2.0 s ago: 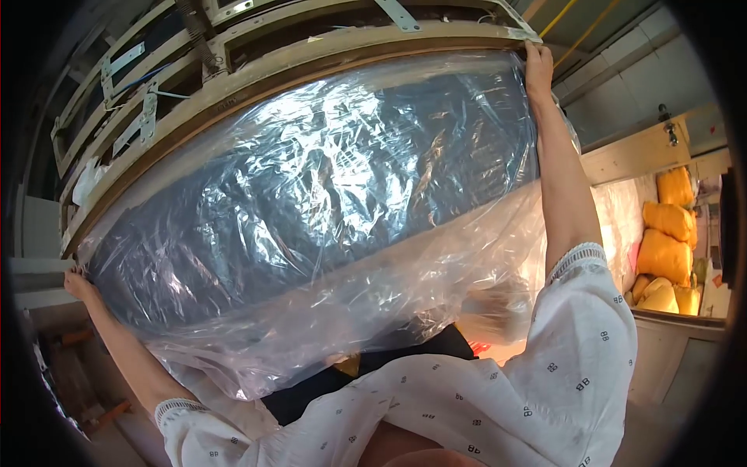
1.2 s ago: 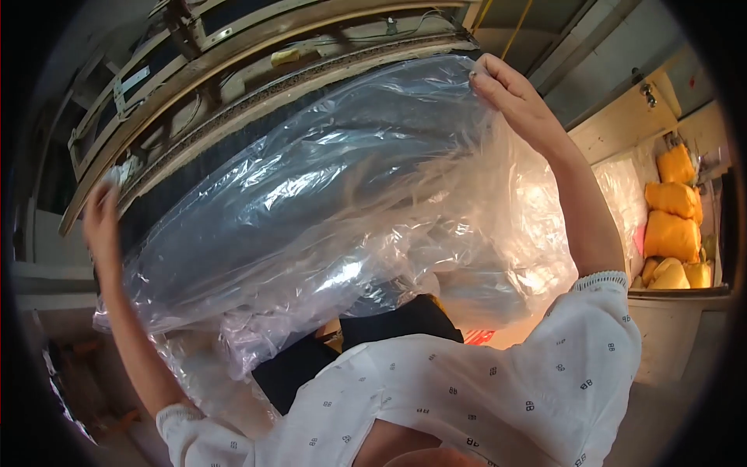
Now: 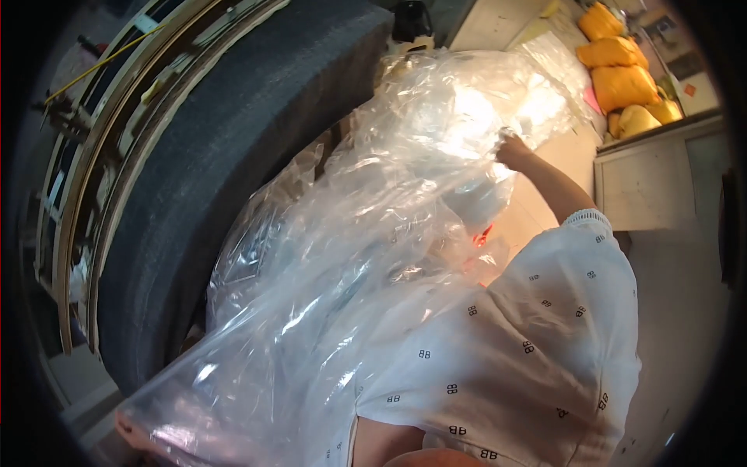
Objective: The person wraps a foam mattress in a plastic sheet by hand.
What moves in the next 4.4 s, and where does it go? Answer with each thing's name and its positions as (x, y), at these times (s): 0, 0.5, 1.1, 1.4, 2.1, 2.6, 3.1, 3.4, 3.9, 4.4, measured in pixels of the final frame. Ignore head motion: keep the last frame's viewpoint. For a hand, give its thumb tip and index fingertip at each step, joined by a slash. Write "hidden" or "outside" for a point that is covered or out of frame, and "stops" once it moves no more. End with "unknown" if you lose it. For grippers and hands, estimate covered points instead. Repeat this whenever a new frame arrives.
large clear plastic sheet: (333, 263) (329, 167) (189, 201) (229, 296) (234, 309) (249, 298) (241, 286) (258, 256) (264, 209) (267, 197)
left hand: (118, 408)/(116, 407) (116, 369)/(117, 377) (113, 352)/(115, 354) (105, 338)/(107, 342) (101, 334)/(102, 337) (98, 335)/(100, 337) (98, 335)/(98, 339) (102, 338)/(103, 343) (108, 364)/(110, 370) (110, 375)/(112, 378)
right hand: (510, 160)/(509, 160) outside outside outside (151, 352)/(153, 349) (195, 320)/(187, 309) (455, 215)/(461, 213) (470, 23)/(467, 21) (322, 45)/(313, 27) (303, 20)/(309, 16)

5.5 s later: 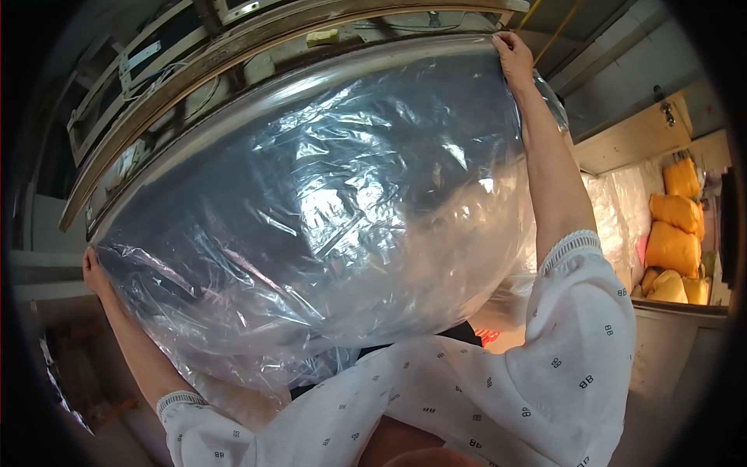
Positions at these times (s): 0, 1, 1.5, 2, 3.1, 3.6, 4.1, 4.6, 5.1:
large clear plastic sheet: (321, 204) (322, 200) (339, 214) (400, 268) (403, 203) (321, 249) (288, 247) (253, 274) (312, 278)
left hand: (88, 251)/(89, 251) (79, 249)/(80, 249) (74, 273)/(67, 273) (405, 145)/(399, 140) (110, 277)/(113, 278) (116, 259)/(120, 260) (110, 246)/(112, 246) (114, 233)/(114, 232) (111, 237)/(112, 235)
right hand: (490, 36)/(491, 35) (495, 24)/(499, 29) (504, 88)/(512, 98) (517, 145)/(518, 141) (542, 73)/(542, 63) (535, 70)/(533, 64) (317, 102)/(314, 92) (180, 238)/(190, 236) (699, 226)/(670, 216)

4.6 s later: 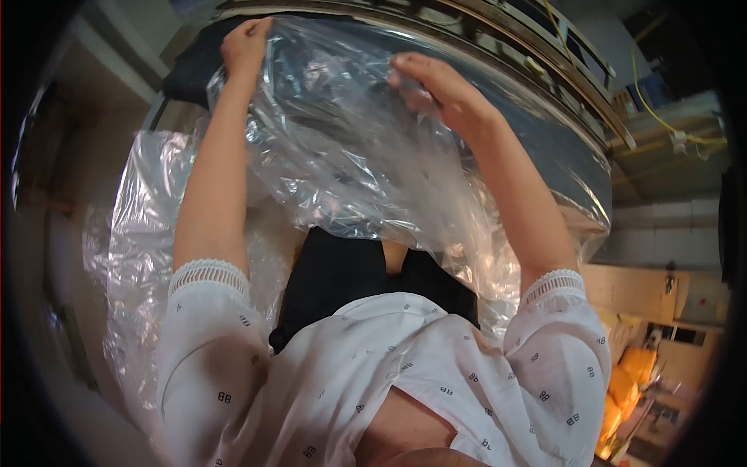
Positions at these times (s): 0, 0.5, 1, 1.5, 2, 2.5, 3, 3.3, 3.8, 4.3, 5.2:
large clear plastic sheet: (379, 152) (493, 174) (466, 169) (468, 174) (464, 186) (474, 196) (467, 159) (445, 150) (444, 144) (452, 142) (475, 196)
left hand: (269, 20)/(261, 22) (257, 22)/(251, 24) (223, 43)/(219, 44) (215, 47)/(211, 47) (149, 65)/(150, 61) (128, 173)/(128, 165) (146, 41)/(151, 37) (224, 13)/(221, 17) (238, 4)/(226, 10) (237, 6)/(230, 7) (188, 109)/(183, 93)
right hand: (395, 71)/(390, 78) (680, 249)/(668, 240) (585, 164)/(594, 155) (581, 171)/(583, 158) (564, 163)/(571, 154) (566, 145)/(569, 138) (608, 122)/(606, 123) (589, 130)/(589, 129) (588, 131)/(597, 137) (602, 133)/(603, 139) (549, 156)/(552, 140)

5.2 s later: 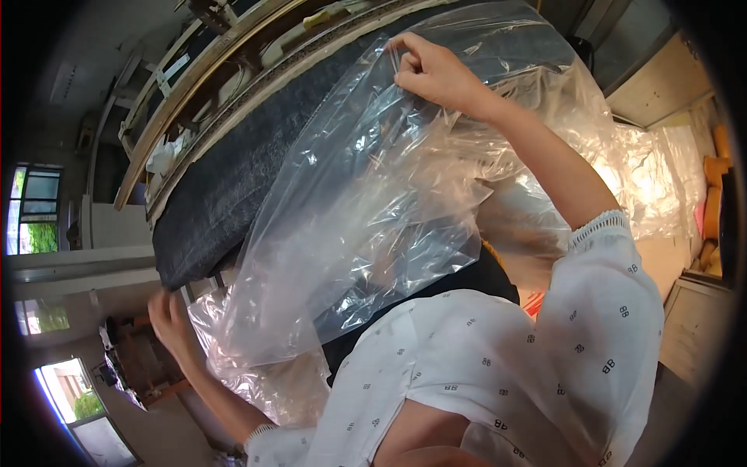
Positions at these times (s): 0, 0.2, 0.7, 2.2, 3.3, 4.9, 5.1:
large clear plastic sheet: (368, 193) (394, 180) (423, 143) (309, 200) (278, 245) (378, 175) (375, 170)
left hand: (174, 301)/(167, 295) (271, 137)/(271, 121) (330, 50)/(338, 47) (150, 230)/(152, 227) (150, 219)/(149, 216) (142, 350)/(142, 350) (152, 369)/(153, 367)
right hand: (401, 76)/(391, 57) (421, 86)/(411, 58) (443, 54)/(420, 53) (302, 52)/(303, 52) (332, 280)/(326, 281) (452, 32)/(448, 19) (447, 18)/(445, 10)

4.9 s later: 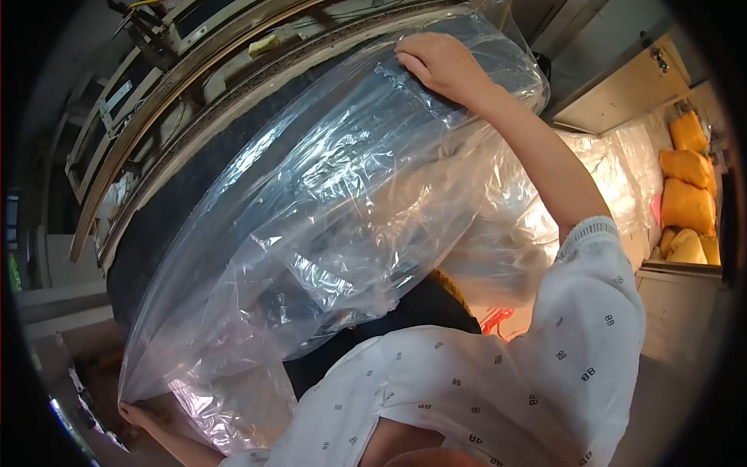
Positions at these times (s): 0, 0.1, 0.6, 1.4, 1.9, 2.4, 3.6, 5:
large clear plastic sheet: (327, 216) (323, 212) (268, 228) (283, 197) (286, 200) (297, 195) (284, 266) (248, 267)
left hand: (119, 403)/(118, 401) (132, 421)/(133, 418) (91, 366)/(89, 362) (95, 265)/(96, 265) (90, 282)/(98, 278) (83, 317)/(86, 317) (174, 379)/(174, 382) (127, 359)/(127, 350)
right hand: (406, 60)/(402, 45) (400, 43)/(399, 33) outside outside outside (468, 30)/(478, 29) (348, 134)/(340, 91) (306, 9)/(308, 9)

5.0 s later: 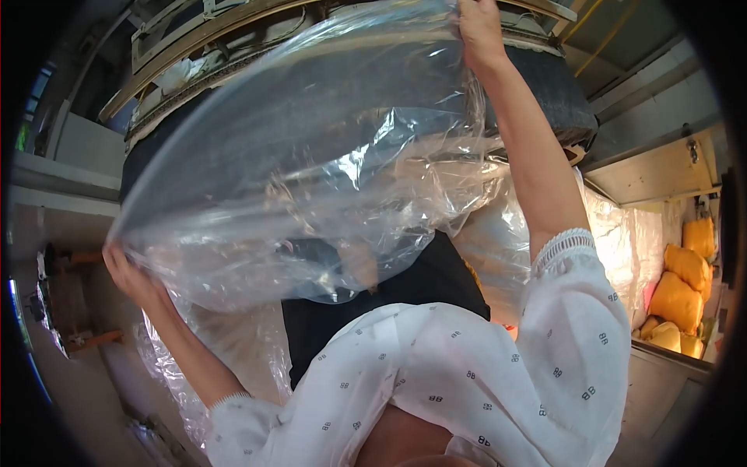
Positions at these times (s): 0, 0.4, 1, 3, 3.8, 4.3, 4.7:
large clear plastic sheet: (321, 175) (325, 149) (331, 145) (314, 230) (419, 151) (389, 133) (417, 143)
left hand: (116, 241)/(119, 233) (154, 111)/(156, 114) (158, 106)/(156, 118) (339, 175)/(357, 146) (115, 200)/(114, 206) (115, 175)/(110, 179) (232, 105)/(220, 91)
right hand: outside (463, 20)/(467, 20) (481, 20)/(496, 25) (440, 210)/(439, 189) (625, 58)/(634, 55) (556, 80)/(565, 69) (557, 67)/(562, 56)

